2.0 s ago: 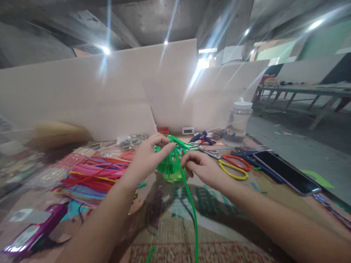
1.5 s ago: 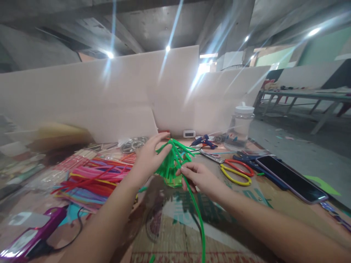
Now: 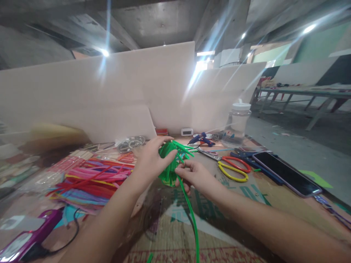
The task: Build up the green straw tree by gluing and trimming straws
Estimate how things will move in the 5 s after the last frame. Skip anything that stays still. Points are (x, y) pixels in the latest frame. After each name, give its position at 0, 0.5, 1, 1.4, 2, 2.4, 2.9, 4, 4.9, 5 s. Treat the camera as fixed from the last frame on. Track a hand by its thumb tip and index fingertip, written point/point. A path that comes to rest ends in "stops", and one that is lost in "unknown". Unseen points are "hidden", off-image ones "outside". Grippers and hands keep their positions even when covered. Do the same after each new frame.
long green straw: (189, 204) (190, 207) (185, 208) (188, 205) (157, 199) (138, 187) stops
blue hot glue gun: (201, 138) (201, 138) (201, 138) (201, 138) (201, 138) (201, 138) hidden (205, 148) stops
left hand: (173, 150)/(173, 141) (171, 149)/(173, 140) (171, 148)/(171, 139) (171, 146)/(169, 133) (160, 139)/(164, 142) (168, 144)/(167, 136) (167, 145)/(168, 142) (166, 145)/(168, 144) stops
right hand: (172, 169)/(177, 172) (169, 173)/(176, 173) (172, 173)/(170, 168) (169, 171)/(174, 177) (197, 147)/(194, 148) (205, 142)/(207, 137) unknown

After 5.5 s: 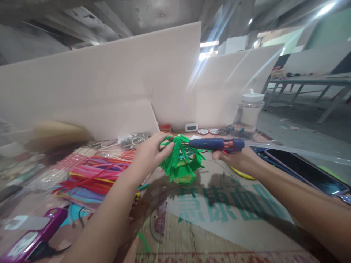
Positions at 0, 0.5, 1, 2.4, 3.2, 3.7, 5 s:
blue hot glue gun: (217, 145) (216, 146) (216, 146) (212, 159) (212, 158) (212, 157) (218, 148)
right hand: (205, 153)/(198, 141) (204, 154)/(199, 145) (203, 155)/(203, 153) (203, 171)/(206, 163) (202, 171)/(207, 162) (202, 168)/(209, 160) (205, 156)/(219, 155)

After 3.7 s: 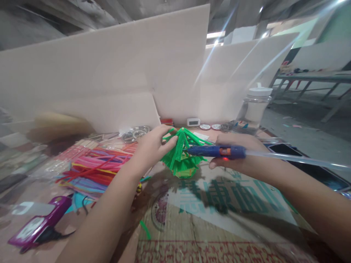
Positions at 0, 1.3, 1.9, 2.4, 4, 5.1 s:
blue hot glue gun: (216, 151) (222, 143) (217, 150) (217, 150) hidden (235, 127)
right hand: (205, 162)/(212, 154) (209, 150)/(223, 149) (208, 163)/(212, 155) (206, 161)/(210, 154) unknown

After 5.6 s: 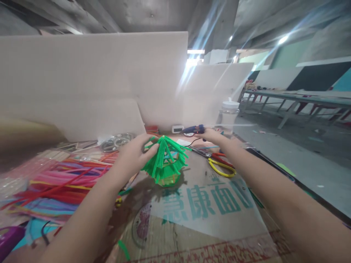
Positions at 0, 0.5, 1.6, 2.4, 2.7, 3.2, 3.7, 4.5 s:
long green straw: (125, 192) (116, 177) (209, 200) (205, 206) (201, 204) (199, 209) (197, 209) (197, 215)
blue hot glue gun: (194, 130) (192, 137) stops
left hand: (159, 145)/(159, 142) (134, 124)/(145, 133) (166, 145)/(171, 144) (163, 141)/(164, 136) (163, 141)/(164, 137) (163, 141)/(163, 137) (163, 142)/(163, 137) (168, 146)/(165, 138)
right hand: (193, 135)/(196, 135) (197, 139)/(198, 137) (181, 154)/(187, 156) (178, 162)/(181, 167) (177, 163)/(181, 169) (174, 165)/(177, 170) (173, 164)/(176, 169) (171, 168)/(175, 171)

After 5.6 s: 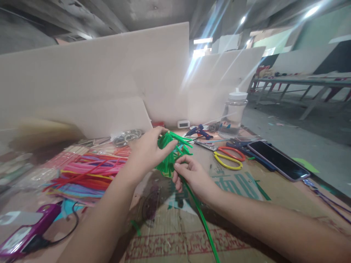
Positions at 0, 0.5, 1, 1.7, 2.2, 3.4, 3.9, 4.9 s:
long green straw: (196, 200) (194, 201) (179, 198) (175, 197) stops
left hand: (174, 141)/(169, 135) (172, 140)/(169, 135) (163, 129)/(166, 131) (156, 134)/(158, 135) (158, 134)/(164, 129) (167, 139)/(168, 133) (158, 128)/(158, 141) (153, 129)/(156, 126)
right hand: (172, 162)/(177, 165) (172, 162)/(177, 165) (173, 163)/(178, 164) (183, 134)/(184, 132) (181, 142)/(183, 142) (182, 147)/(187, 149) stops

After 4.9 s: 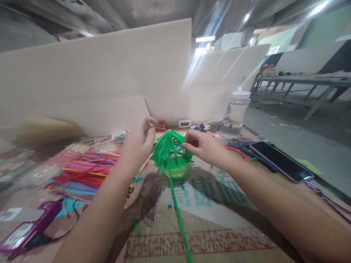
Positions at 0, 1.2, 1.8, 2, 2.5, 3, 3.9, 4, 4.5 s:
long green straw: (174, 197) (174, 197) (182, 195) (181, 195) (182, 197) (183, 199) (180, 201) stops
left hand: (153, 128)/(156, 125) (167, 136)/(173, 129) (166, 136)/(168, 126) (168, 137)/(170, 128) (169, 139)/(172, 130) (170, 139)/(174, 132) stops
right hand: (183, 145)/(188, 147) (176, 160)/(186, 169) (178, 158)/(173, 157) (175, 160)/(172, 163) (173, 160)/(177, 170) (171, 161)/(175, 172) (171, 163)/(173, 172) stops

